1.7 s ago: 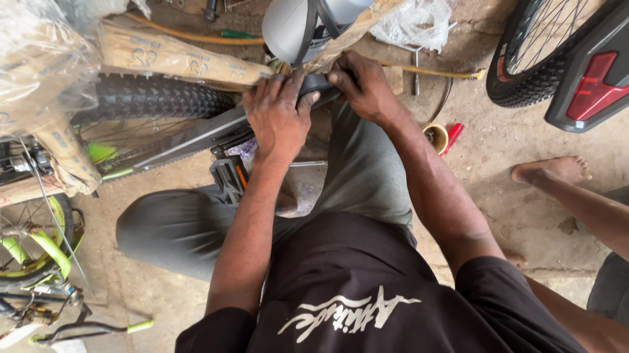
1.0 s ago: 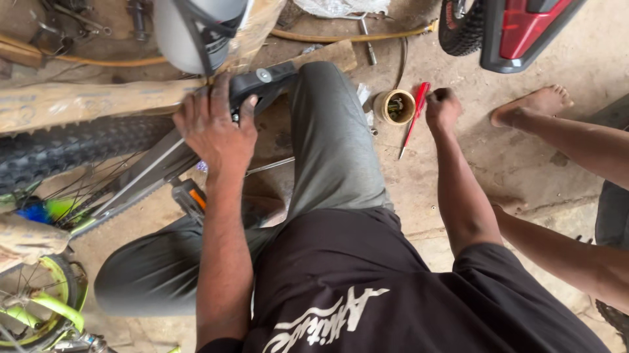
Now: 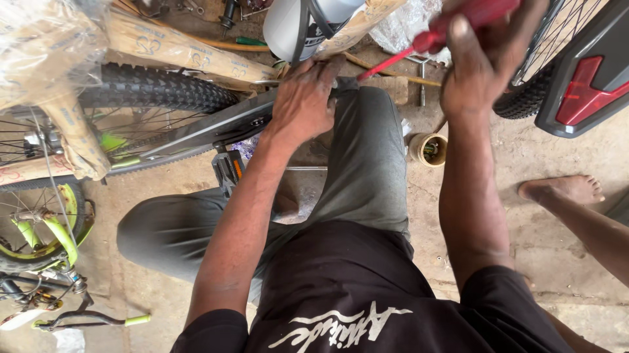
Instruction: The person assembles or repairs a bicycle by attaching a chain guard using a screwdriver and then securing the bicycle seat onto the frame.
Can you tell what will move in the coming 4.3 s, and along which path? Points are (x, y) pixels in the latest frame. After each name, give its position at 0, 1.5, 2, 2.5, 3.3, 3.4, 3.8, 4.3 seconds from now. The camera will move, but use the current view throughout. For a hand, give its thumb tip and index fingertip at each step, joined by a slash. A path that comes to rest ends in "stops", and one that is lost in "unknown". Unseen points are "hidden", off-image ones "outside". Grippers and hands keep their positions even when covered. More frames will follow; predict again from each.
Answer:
red screwdriver: (432, 39) (407, 13) (412, 17) (411, 17) (411, 17) (407, 16) (409, 23) (420, 21)
left hand: (330, 101)/(336, 55) (326, 92)/(341, 63) (329, 94)/(342, 60) (335, 90)/(341, 66) (340, 89)/(344, 64) stops
right hand: (456, 25)/outside outside outside unknown

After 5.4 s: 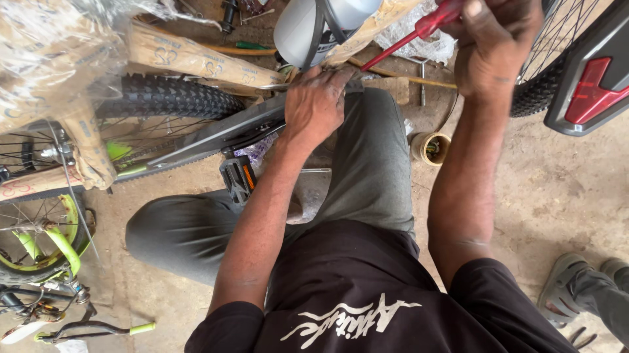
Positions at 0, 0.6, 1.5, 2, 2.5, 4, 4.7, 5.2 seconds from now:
red screwdriver: (423, 30) (436, 44) (432, 132) (491, 73) (456, 56) (432, 50) (431, 41) (431, 39)
black chain guard: (244, 123) (249, 126) (242, 125) (254, 124) (254, 129) (259, 126) (258, 124) (256, 121)
left hand: (341, 89)/(348, 70) (346, 93)/(349, 74) (348, 101)/(347, 72) (352, 100)/(339, 81) (355, 101)/(341, 78) (358, 97)/(341, 82) (349, 89)/(344, 79) (345, 86)/(342, 73)
right hand: outside (460, 26)/(496, 17) (439, 149)/(454, 136) (532, 71)/(521, 51) (493, 53)/(473, 30) (457, 55)/(459, 32) (449, 46)/(450, 11) (444, 46)/(454, 22)

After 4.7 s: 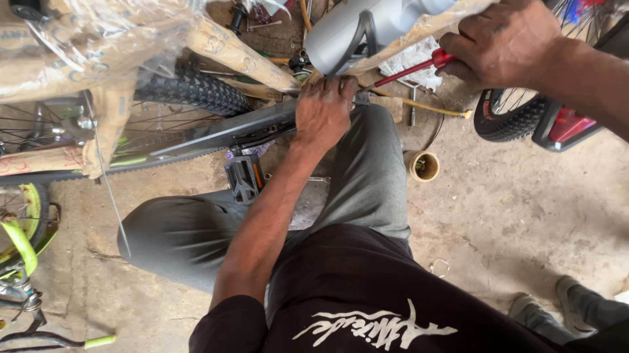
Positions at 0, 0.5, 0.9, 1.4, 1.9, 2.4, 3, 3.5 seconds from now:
red screwdriver: (432, 62) (427, 63) (410, 143) (407, 159) (404, 173) (401, 185) stops
small tan cup of screws: (424, 166) (424, 166) (424, 166) (424, 166) (424, 166) (425, 142) (418, 108) (412, 75)
black chain guard: (255, 123) (253, 120) (236, 135) stops
left hand: (350, 98)/(348, 88) (347, 95)/(347, 82) (134, 167)/(137, 159) (31, 121)/(45, 115) (53, 122)/(52, 118) (20, 138)/outside (15, 154)/outside (36, 150)/outside
right hand: (448, 68)/(452, 38) (441, 69)/(449, 50) (427, 149)/(440, 137) (403, 199)/(401, 193) (422, 169)/(426, 169) (436, 140)/(436, 140) (360, 35)/(374, 41) (397, 73)/(397, 75)

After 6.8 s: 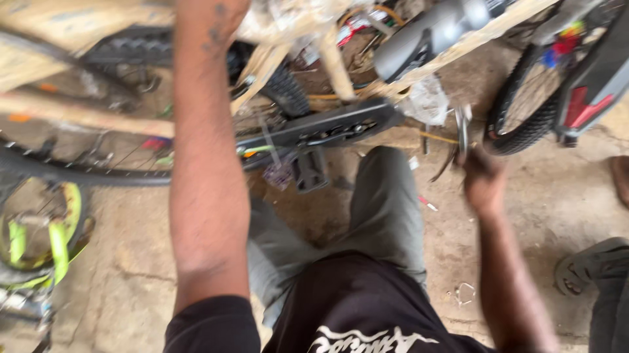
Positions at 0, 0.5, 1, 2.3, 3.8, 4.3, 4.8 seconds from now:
yellow and red seat cover: outside outside outside outside outside outside (219, 222)
orange and black bicycle saddle: (62, 33) (62, 33) (62, 33) (62, 33) (318, 106) (339, 183) (339, 183)
metal spanner: (463, 132) hidden hidden hidden hidden (360, 252) (317, 275)

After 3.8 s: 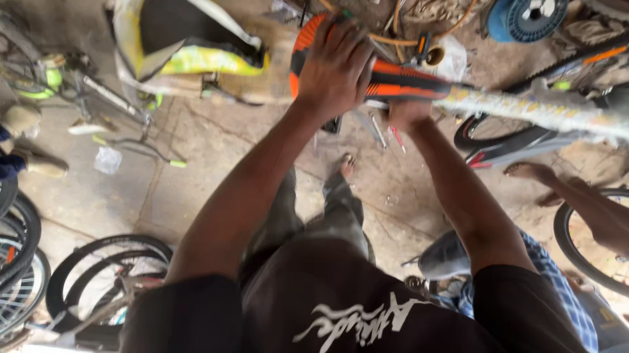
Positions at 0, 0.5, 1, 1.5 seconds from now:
yellow and red seat cover: (187, 44) (187, 44) (234, 148) (242, 204)
orange and black bicycle saddle: (359, 71) (339, 172) stops
metal spanner: hidden (364, 187) (318, 194) hidden
left hand: (373, 63)/(369, 48) (308, 176)/(307, 171) (213, 184)/(218, 180) (201, 188)/(207, 183)
right hand: (381, 107)/(383, 93) (362, 193)/(365, 178) (313, 199)/(317, 191) (256, 240)/(253, 225)

